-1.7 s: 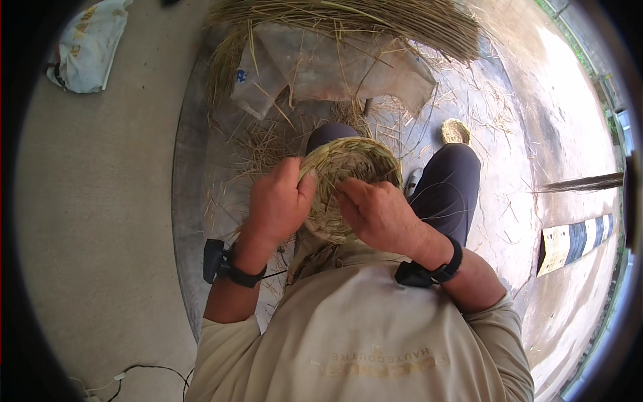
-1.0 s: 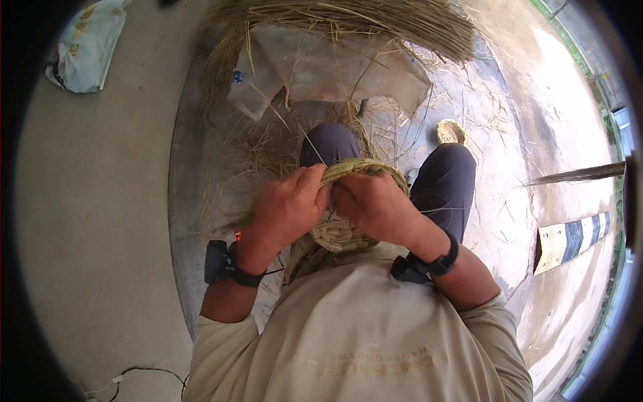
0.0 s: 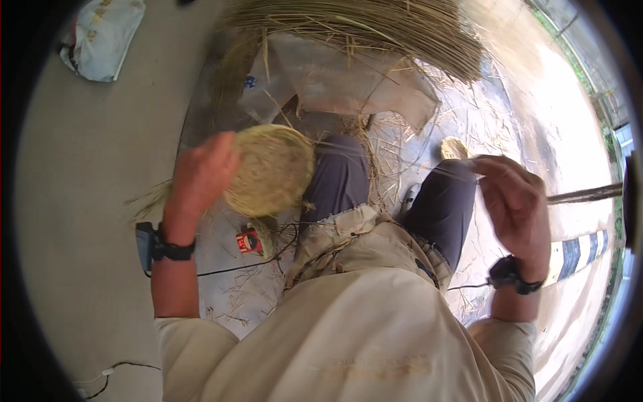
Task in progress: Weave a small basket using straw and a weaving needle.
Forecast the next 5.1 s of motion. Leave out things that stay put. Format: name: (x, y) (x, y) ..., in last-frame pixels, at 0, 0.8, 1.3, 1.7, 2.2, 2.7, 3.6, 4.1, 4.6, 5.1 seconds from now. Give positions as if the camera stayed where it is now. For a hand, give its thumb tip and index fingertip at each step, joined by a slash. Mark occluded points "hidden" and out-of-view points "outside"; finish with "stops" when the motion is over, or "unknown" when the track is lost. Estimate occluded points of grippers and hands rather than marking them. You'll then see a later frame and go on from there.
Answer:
partly woven straw basket: (267, 170) (261, 198) (349, 226) (348, 225) (349, 227) stops
metal weaving needle: hidden hidden (382, 183) (388, 183) (395, 184) hidden hidden (400, 203) hidden hidden
long thin binding thread: (387, 156) (384, 185) hidden hidden hidden (437, 205) hidden hidden hidden hidden
left hand: (236, 152)/(230, 139) (230, 177)/(227, 163) (323, 198)/(341, 172) (326, 197)/(340, 173) (328, 200)/(345, 173) (330, 199)/(346, 175) (333, 197)/(342, 178) (328, 198)/(344, 178) (329, 202)/(346, 180) (321, 202)/(324, 187)
right hand: (481, 178)/(477, 163) (550, 161)/(547, 147) (392, 201)/(390, 206) (413, 196)/(407, 203) (388, 193)/(397, 198) (461, 142)/(460, 159) (512, 148)/(512, 148) (403, 200)/(396, 201) (383, 157)/(378, 175) (401, 143)/(390, 155)

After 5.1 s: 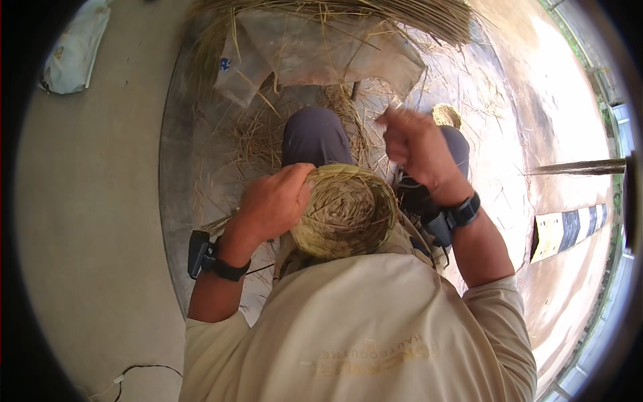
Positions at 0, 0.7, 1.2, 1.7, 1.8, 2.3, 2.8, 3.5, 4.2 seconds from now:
partly woven straw basket: (343, 212) (335, 197) (321, 179) (335, 186) (337, 184) (336, 180) (346, 200) (194, 161) (155, 207)
metal weaving needle: hidden (296, 262) (331, 171) (317, 181) (317, 178) (292, 142) (322, 127) hidden hidden
left hand: (305, 186)/(308, 170) (302, 183)/(296, 171) (282, 162)/(275, 158) (295, 167)/(289, 157) (297, 168)/(291, 159) (296, 167)/(290, 147) (322, 179)/(318, 174) (170, 151)/(163, 148) (131, 199)/(127, 203)
right hand: (389, 115)/(376, 129) (315, 254)/(303, 251) (362, 190)/(355, 178) (335, 197)/(336, 193) (333, 196)/(336, 193) (326, 197)/(333, 199) (327, 134)/(341, 137) (529, 155)/(526, 146) (595, 194)/(591, 188)

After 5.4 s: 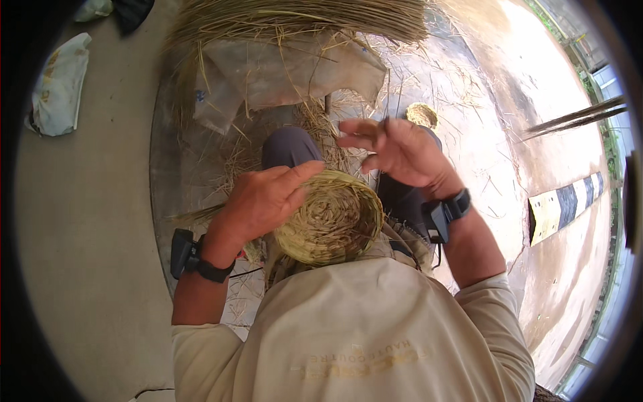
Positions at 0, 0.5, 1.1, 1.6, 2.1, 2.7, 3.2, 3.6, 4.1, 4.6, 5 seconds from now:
partly woven straw basket: (328, 217) (328, 218) (336, 189) (330, 200) (225, 165) (229, 163) (312, 192) (336, 197) (319, 199) (332, 211) (243, 176)
metal weaving needle: hidden (327, 153) (320, 208) (314, 258) hidden hidden (296, 189) (280, 161) (275, 147) (332, 145) (398, 147)
long thin binding thread: hidden hidden (394, 173) (400, 163) hidden hidden hidden hidden hidden hidden (345, 159)
left hand: (303, 190)/(321, 163) (293, 193)/(299, 168) (299, 189)/(301, 171) (300, 185)/(294, 175) (188, 157)/(185, 162) (190, 161)/(185, 163) (270, 177)/(264, 166) (288, 184)/(279, 171) (284, 186)/(280, 164) (299, 197)/(303, 176) (206, 166)/(201, 148)
right hand: (376, 108)/(358, 133) (340, 167)/(361, 176) (284, 245)/(275, 233) (332, 245)/(320, 236) (554, 167)/(552, 168) (483, 173)/(472, 160) (313, 209)/(315, 199) (303, 192)/(310, 186) (325, 206)/(330, 204) (305, 134)/(304, 128) (427, 174)/(418, 156)

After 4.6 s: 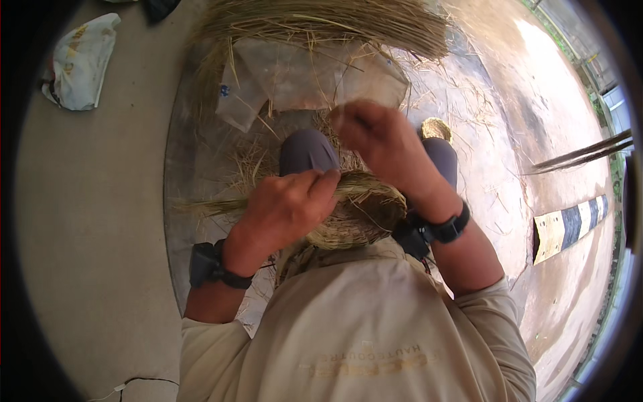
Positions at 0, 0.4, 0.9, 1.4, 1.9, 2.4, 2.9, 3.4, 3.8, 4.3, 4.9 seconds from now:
partly woven straw basket: (353, 209) (267, 172) (178, 198) (332, 216) (339, 216) (344, 218) (342, 218) (345, 201) (334, 212) (229, 161) (329, 187)
metal weaving needle: (360, 146) (420, 151) (379, 145) (345, 142) hidden hidden hidden (287, 286) (329, 243) (323, 218) (315, 188)
long thin binding thread: hidden (372, 159) (384, 170) hidden hidden hidden hidden (413, 189) (407, 182) (376, 160) hidden
left hand: (322, 195)/(328, 174) (231, 159)/(228, 140) (148, 194)/(144, 188) (298, 185)/(310, 147) (314, 189)/(332, 160) (318, 191)/(337, 168) (306, 191)/(310, 176) (309, 196)/(314, 168) (307, 188)/(301, 182) (195, 158)/(191, 159) (290, 171)/(283, 162)
right hand: (336, 134)/(334, 129) (445, 175)/(438, 159) (578, 181)/(577, 186) (358, 166)/(345, 136) (391, 192)/(386, 191) (402, 102)/(392, 113) (391, 143)/(383, 161) (300, 264)/(295, 257) (346, 227)/(339, 224) (563, 178)/(562, 161) (331, 209)/(331, 200)

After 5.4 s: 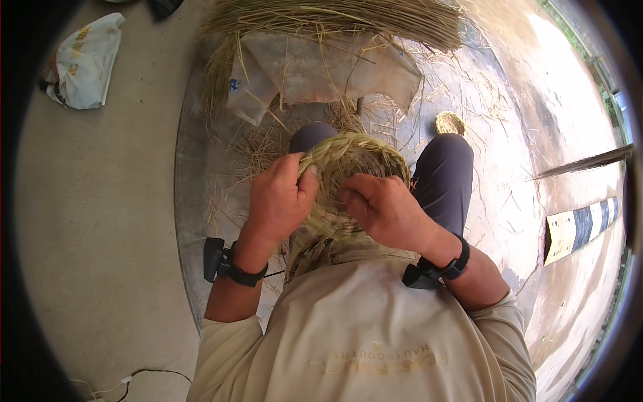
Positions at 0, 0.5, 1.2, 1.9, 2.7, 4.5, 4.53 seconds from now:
partly woven straw basket: (352, 185) (345, 174) (368, 203) (237, 169) (318, 198) (365, 188) (368, 190)
left hand: (310, 168)/(304, 158) (300, 160)/(293, 145) (348, 191)/(348, 177) (208, 155)/(200, 148) (283, 172)/(289, 147) (340, 190)/(347, 165) (337, 188)/(342, 164)
right hand: (348, 199)/(349, 197) (342, 199)/(346, 202) (350, 121)/(361, 132) (514, 159)/(512, 149) (487, 148)/(474, 129) (292, 220)/(285, 212) (299, 234)/(292, 226)

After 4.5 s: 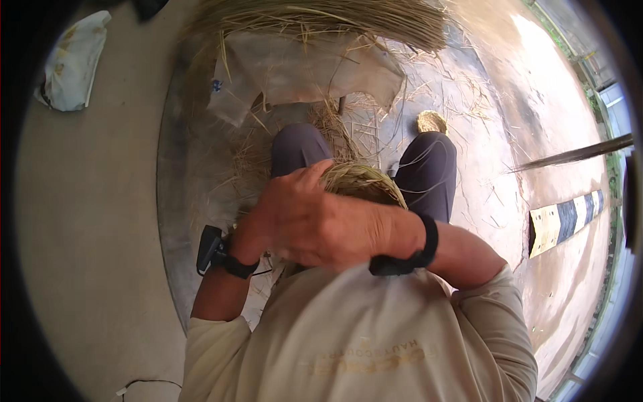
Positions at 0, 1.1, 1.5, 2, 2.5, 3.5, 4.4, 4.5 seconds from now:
partly woven straw basket: (357, 191) (216, 150) (194, 158) (332, 181) (347, 178) (344, 200) (236, 154) (221, 156)
metal weaving needle: hidden hidden hidden (318, 181) (318, 166) (319, 131) hidden hidden
long thin binding thread: hidden (394, 158) hidden hidden hidden hidden (375, 139) (373, 138)
left hand: (326, 190)/(330, 165) (181, 154)/(178, 163) (164, 169)/(161, 178) (289, 170)/(280, 157) (300, 170)/(293, 160) (323, 185)/(325, 165) (203, 147)/(200, 131) (187, 146)/(182, 132)
right hand: (292, 237)/(284, 230) (559, 176)/(556, 167) (554, 179)/(554, 168) (335, 198)/(335, 190) (333, 199)/(334, 193) (348, 167)/(358, 171) (488, 164)/(478, 149) (495, 164)/(487, 150)

